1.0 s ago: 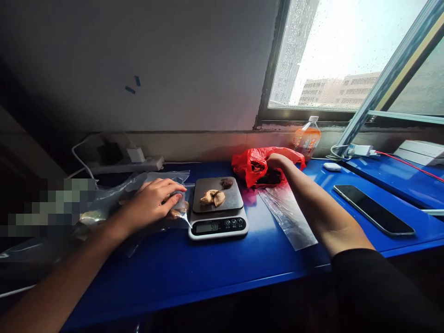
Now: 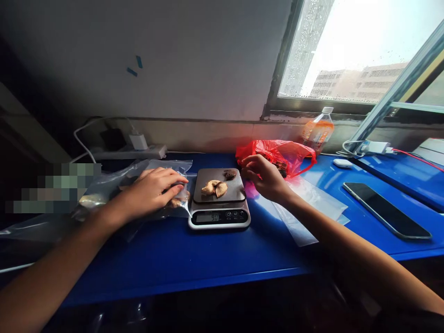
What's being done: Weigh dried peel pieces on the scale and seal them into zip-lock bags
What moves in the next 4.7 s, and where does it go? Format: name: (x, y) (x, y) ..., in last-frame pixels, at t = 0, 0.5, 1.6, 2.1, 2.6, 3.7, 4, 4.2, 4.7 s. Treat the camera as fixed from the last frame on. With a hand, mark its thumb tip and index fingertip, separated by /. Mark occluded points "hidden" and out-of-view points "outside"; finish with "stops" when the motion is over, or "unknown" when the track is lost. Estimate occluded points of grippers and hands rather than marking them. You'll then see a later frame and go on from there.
right hand: (245, 173)/(242, 167) (238, 185)/(234, 186) (234, 179)/(222, 178) (279, 155)/(268, 148) (284, 162)/(283, 156) (297, 149)/(295, 129) (285, 163)/(278, 162) (285, 178)/(283, 181) (253, 174)/(257, 181)

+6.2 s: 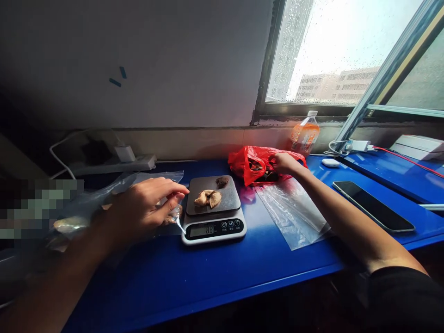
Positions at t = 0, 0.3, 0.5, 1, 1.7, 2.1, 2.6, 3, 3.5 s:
small dark dried peel piece: hidden hidden hidden hidden hidden (272, 159) (227, 193) stops
left hand: (179, 196)/(187, 195) (182, 197)/(189, 196) (180, 197)/(187, 196) (185, 200)/(190, 198) (184, 202)/(192, 200) (187, 202)/(195, 200) (186, 202)/(193, 200) (189, 203)/(197, 203) (192, 205)/(202, 208)

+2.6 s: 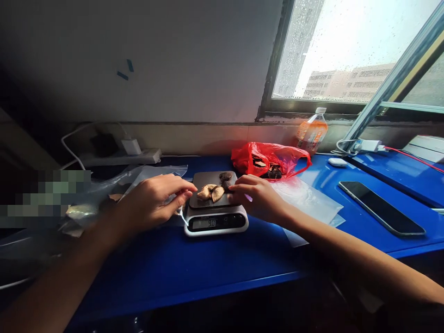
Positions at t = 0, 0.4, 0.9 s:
left hand: (189, 194)/(196, 192) (191, 195)/(199, 195) (194, 197)/(204, 200)
right hand: (237, 190)/(228, 194) (275, 189)/(266, 190) (282, 186)/(265, 182)

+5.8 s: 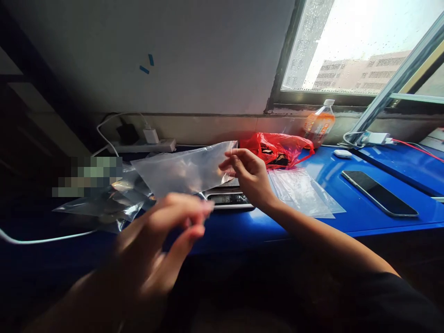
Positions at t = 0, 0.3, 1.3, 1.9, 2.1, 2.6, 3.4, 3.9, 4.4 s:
bunch of pale and dark dried peel pieces: hidden hidden (225, 174) (225, 174) (225, 174) (223, 174) (236, 159) (234, 161) (239, 160)
clear zip-lock bag: (189, 170) (167, 156) (174, 149) (184, 157) (186, 157) (189, 159) (190, 160) (192, 162) (193, 164)
left hand: (190, 235)/(204, 209) (229, 181)/(239, 134) (197, 160)/(170, 117) (205, 168)/(187, 129) (206, 171)/(190, 131) (204, 169)/(194, 136) (207, 174)/(196, 136) (209, 176)/(199, 140) (210, 178)/(201, 141)
right hand: (229, 157)/(227, 158) (219, 170)/(215, 143) (240, 176)/(239, 170) (243, 174)/(237, 165) (241, 170)/(239, 164) (225, 181)/(227, 169) (238, 163)/(238, 155) (236, 169)/(236, 155) (241, 167)/(244, 155)

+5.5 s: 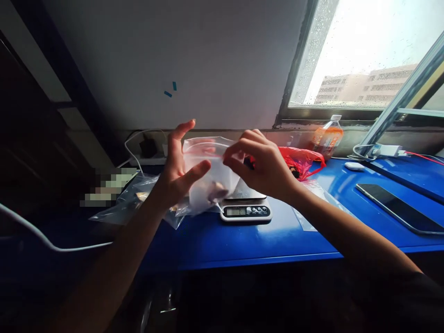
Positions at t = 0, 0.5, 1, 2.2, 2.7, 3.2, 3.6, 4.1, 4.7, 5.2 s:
bunch of pale and dark dried peel pieces: (218, 192) (220, 200) (229, 206) (232, 204) (172, 186) (173, 191) (173, 194) (176, 195) stops
clear zip-lock bag: (210, 176) (217, 182) (228, 186) (228, 189) (176, 174) (177, 181) (178, 185) stops
curled dark and tan dried peel: hidden hidden hidden hidden hidden hidden (285, 170) (281, 193) (270, 177) (242, 183)
left hand: (208, 162)/(195, 124) (200, 154)/(200, 153) (208, 159)/(205, 161) (215, 163)/(212, 165) (157, 149)/(154, 148) unknown
right hand: (226, 157)/(225, 163) (236, 161)/(237, 162) (248, 166)/(250, 155) (243, 163)/(229, 153) (306, 161)/(302, 160) (280, 165)/(278, 168) (292, 159)/(290, 163) (294, 179)/(289, 182) (275, 173)/(273, 174) (251, 179)/(251, 183)

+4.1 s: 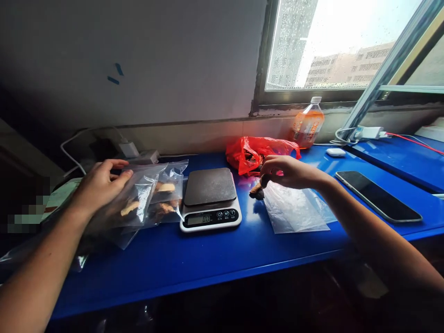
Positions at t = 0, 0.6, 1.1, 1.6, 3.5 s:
curled dark and tan dried peel: (258, 190) (243, 174) (214, 183) stops
left hand: (131, 171)/(127, 164) (108, 163)/(101, 154) (126, 169)/(125, 162) (114, 162)/(118, 158) (142, 175)/(147, 174)
right hand: (267, 176)/(262, 180) (245, 172)/(243, 172) (217, 180)/(219, 184) (266, 163)/(268, 166) unknown

